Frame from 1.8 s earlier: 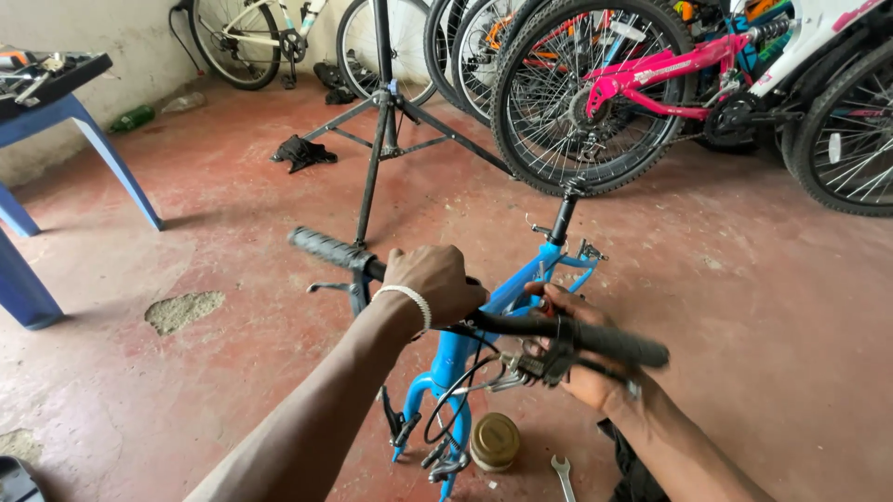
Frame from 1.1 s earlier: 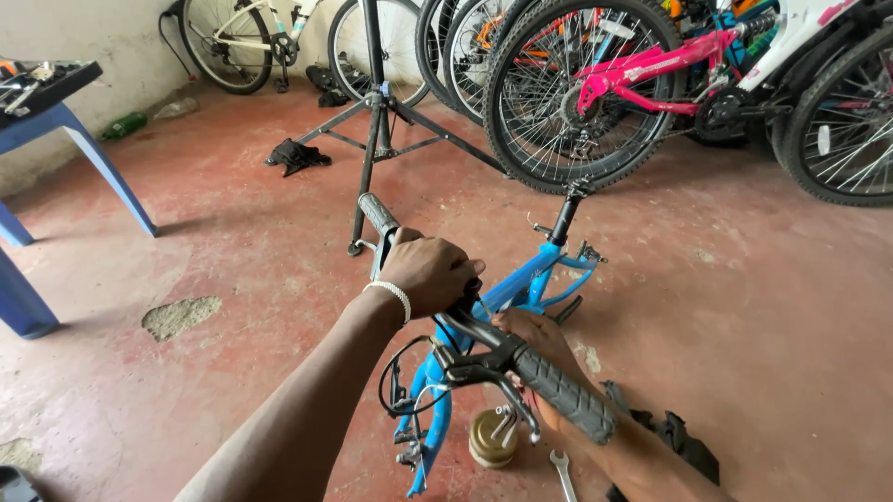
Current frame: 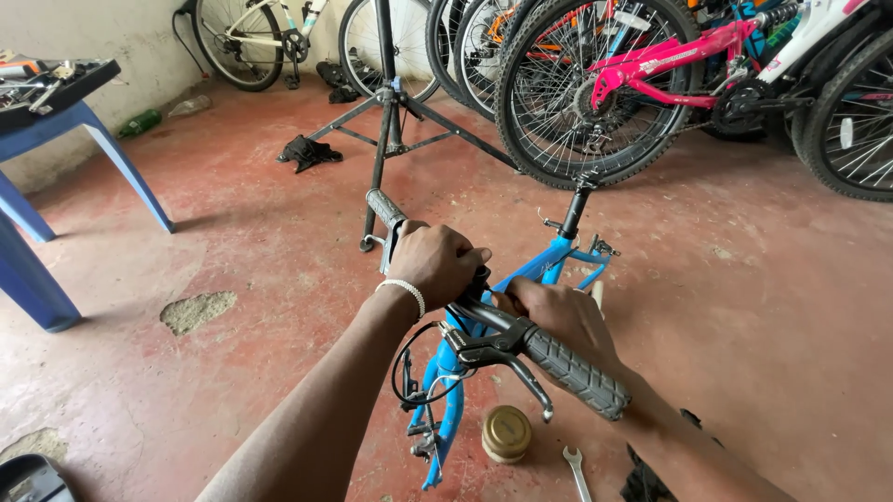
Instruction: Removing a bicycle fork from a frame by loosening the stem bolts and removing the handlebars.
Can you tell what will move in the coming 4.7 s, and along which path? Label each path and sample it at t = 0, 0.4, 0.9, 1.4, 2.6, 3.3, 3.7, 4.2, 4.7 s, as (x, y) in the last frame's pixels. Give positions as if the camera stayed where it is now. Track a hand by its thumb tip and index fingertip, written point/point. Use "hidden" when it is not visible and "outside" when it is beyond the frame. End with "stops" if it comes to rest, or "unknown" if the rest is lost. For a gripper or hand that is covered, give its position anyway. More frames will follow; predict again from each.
blue bicycle frame with fork: (481, 315) (476, 294) (465, 310) (488, 329) (525, 349) (540, 341) stops
black handlebar with brake levers: (470, 300) (466, 274) (461, 274) (473, 301) (526, 321) (551, 315) (550, 318) (550, 316) (543, 318)
red folding hex key set: (505, 301) (541, 390) (543, 387) (563, 250) (509, 231) (424, 294) (490, 303) (501, 300) (490, 299)
left hand: (483, 253)/(464, 282) (466, 217)/(451, 271) (475, 247)/(457, 253) (460, 281)/(454, 286) (512, 223)/(494, 236) (464, 250)/(481, 265) (518, 283)/(519, 292) (520, 273)/(525, 285) (505, 270)/(512, 277)
right hand: (486, 302)/(524, 316) (491, 316)/(541, 355) (545, 291)/(538, 330) (554, 261)/(570, 294) (501, 223)/(510, 252) (544, 242)/(580, 279) (546, 240)/(578, 281) (551, 237)/(581, 277) (543, 235)/(569, 281)

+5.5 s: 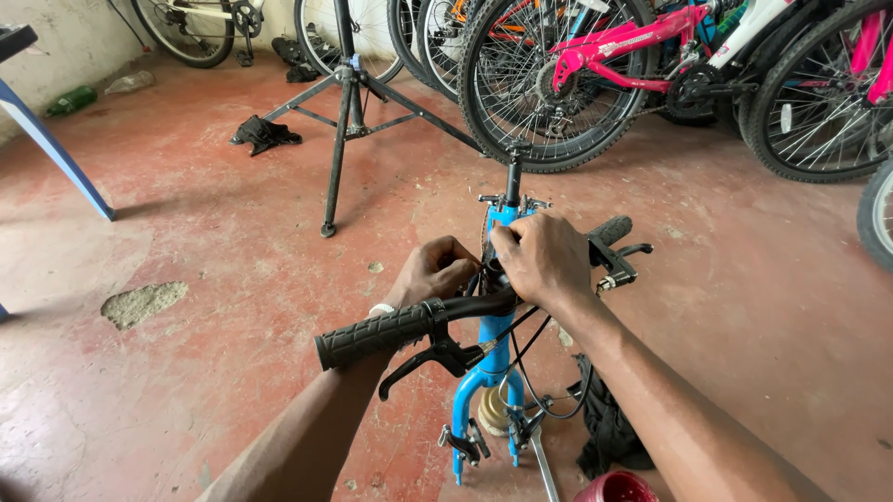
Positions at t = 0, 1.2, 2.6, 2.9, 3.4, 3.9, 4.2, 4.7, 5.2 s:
blue bicycle frame with fork: (495, 330) (495, 334) (513, 323) (517, 325) (503, 327) (489, 332) stops
black handlebar with brake levers: (500, 300) (499, 302) (518, 297) (526, 296) (508, 298) (493, 299) (498, 301) stops
red folding hex key set: hidden hidden (453, 283) (374, 376) (395, 399) (421, 428) stops
left hand: (473, 263)/(476, 267) (470, 270)/(470, 267) (482, 247)/(482, 288) (423, 342)/(415, 367) (541, 378)/(520, 375) (518, 393)/(498, 387) (517, 398)/(493, 367) (518, 390)/(494, 383) (529, 395)/(482, 358)
right hand: (500, 222)/(524, 266) (498, 220)/(526, 264) (524, 226)/(552, 259) (534, 232)/(560, 263) (498, 242)/(525, 269) (494, 322)/(523, 302) (499, 319)/(529, 295) (591, 223)/(584, 248) (620, 239)/(636, 290)

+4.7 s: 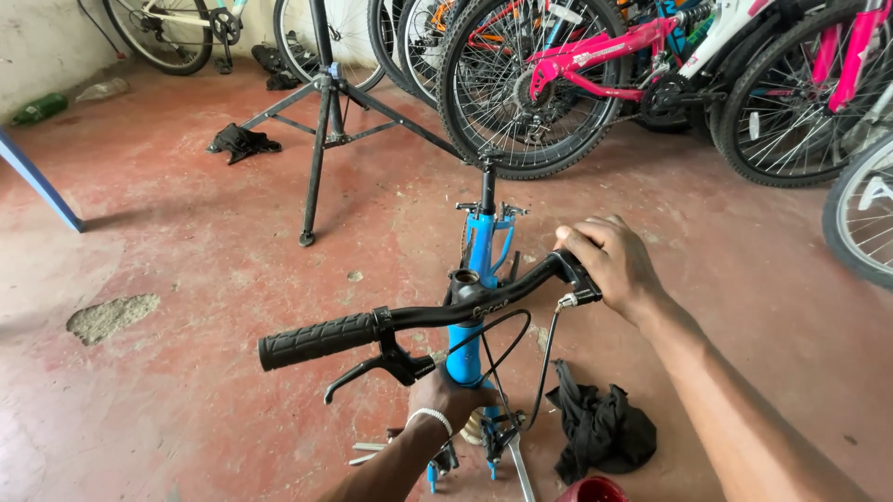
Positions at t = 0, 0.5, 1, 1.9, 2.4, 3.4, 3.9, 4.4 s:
blue bicycle frame with fork: (466, 337) (471, 341) (462, 344) (454, 316) (438, 323) (455, 323) (477, 311) (515, 349)
black handlebar with brake levers: (474, 307) (477, 308) (467, 310) (455, 281) (448, 291) (490, 304) (523, 358) (588, 429)
left hand: (498, 397)/(474, 391) (508, 403)/(461, 366) (466, 400)/(445, 386) (415, 340)/(456, 358) (412, 347)/(448, 362) (410, 333)/(417, 343) (420, 274)/(397, 318) (482, 325)/(458, 355)
right hand: (563, 231)/(558, 255) (591, 245)/(606, 296) (583, 252)/(597, 299) (583, 242)/(609, 291) (555, 250)/(585, 271) (460, 321)/(487, 283) (493, 360)/(532, 332) (554, 388)/(554, 416)

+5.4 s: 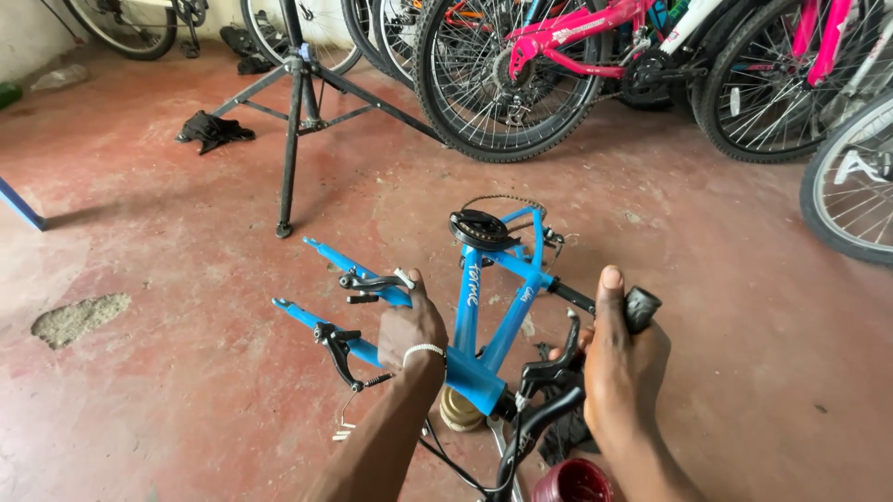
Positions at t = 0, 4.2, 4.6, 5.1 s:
blue bicycle frame with fork: (474, 346) (450, 315) (436, 313) (437, 317)
black handlebar with brake levers: (523, 443) (398, 436) stops
long metal tool with dark head: hidden (502, 447) (483, 373) (438, 398)
left hand: (411, 267)/(436, 326) (412, 196)/(380, 203) (408, 176)/(368, 210) (404, 185)/(365, 197)
right hand: (611, 273)/(594, 325) (513, 493)/(524, 469) (499, 414)/(506, 459) (463, 418)/(481, 460)

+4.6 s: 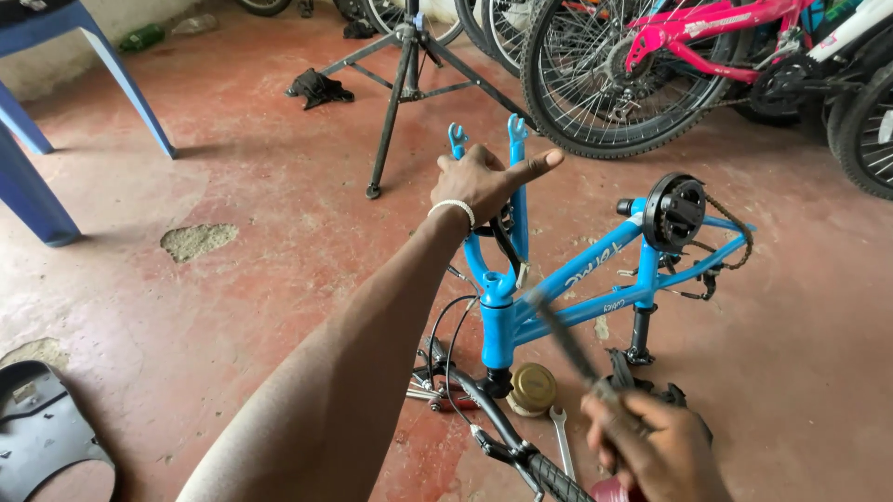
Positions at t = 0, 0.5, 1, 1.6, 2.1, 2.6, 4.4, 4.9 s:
blue bicycle frame with fork: (551, 293) (548, 297) (564, 296) (603, 287) (585, 282) (586, 290) (570, 297) (569, 300)
black handlebar with brake levers: (486, 402) (486, 402) (486, 407) (529, 418) (483, 405) (493, 412) (459, 420) (459, 420)
long metal tool with dark head: (579, 363) (527, 378) (517, 387) (609, 364) (518, 390) (660, 380) (518, 436) (496, 462)
left hand: (556, 152)/(496, 182) (550, 161)/(490, 171) (574, 172)/(523, 179) (608, 157)/(566, 165) (617, 180)/(562, 164) (609, 176)/(563, 167) (589, 177)/(536, 165) (567, 182)/(517, 177)
right hand: (593, 405)/(592, 450) (551, 401)/(562, 446) (551, 431)/(544, 435) (649, 408)/(634, 456) (547, 427)/(564, 441) (634, 434)/(616, 430) (555, 477)/(569, 485) unknown

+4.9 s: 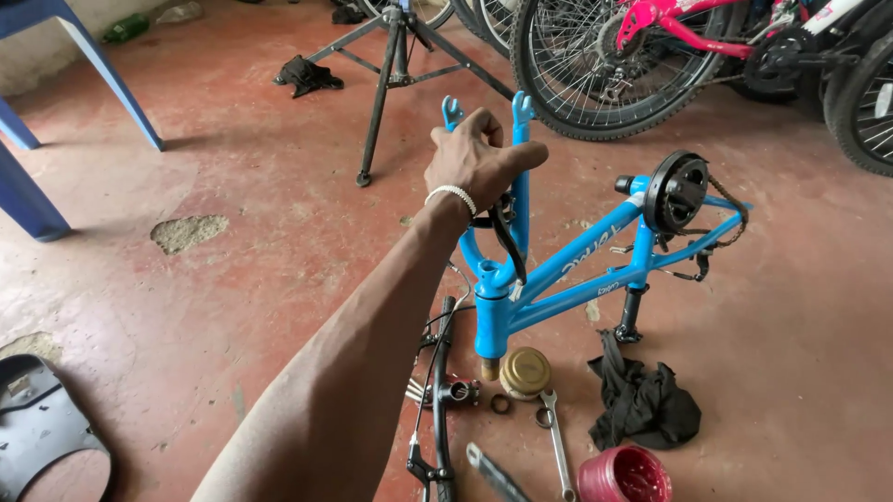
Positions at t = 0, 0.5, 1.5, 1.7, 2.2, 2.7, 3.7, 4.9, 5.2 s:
blue bicycle frame with fork: (551, 276) (545, 280) (513, 319) (511, 324) (513, 331) (511, 343) (548, 278) (496, 242) (496, 246)
black handlebar with brake levers: (441, 397) (441, 397) (441, 397) (441, 397) (441, 397) (441, 397) (441, 397) (487, 410) (490, 410)
long metal tool with dark head: (487, 439) (462, 467) (462, 467) (462, 467) (462, 467) (462, 467) (462, 467) hidden hidden
left hand: (546, 158)/(498, 154) (506, 161)/(472, 164) (413, 237)/(393, 268) (412, 243)/(383, 281) (402, 258)/(387, 292) (404, 261)/(389, 307) (427, 308)/(453, 343) (510, 427)/(467, 418) (481, 386)/(465, 403)

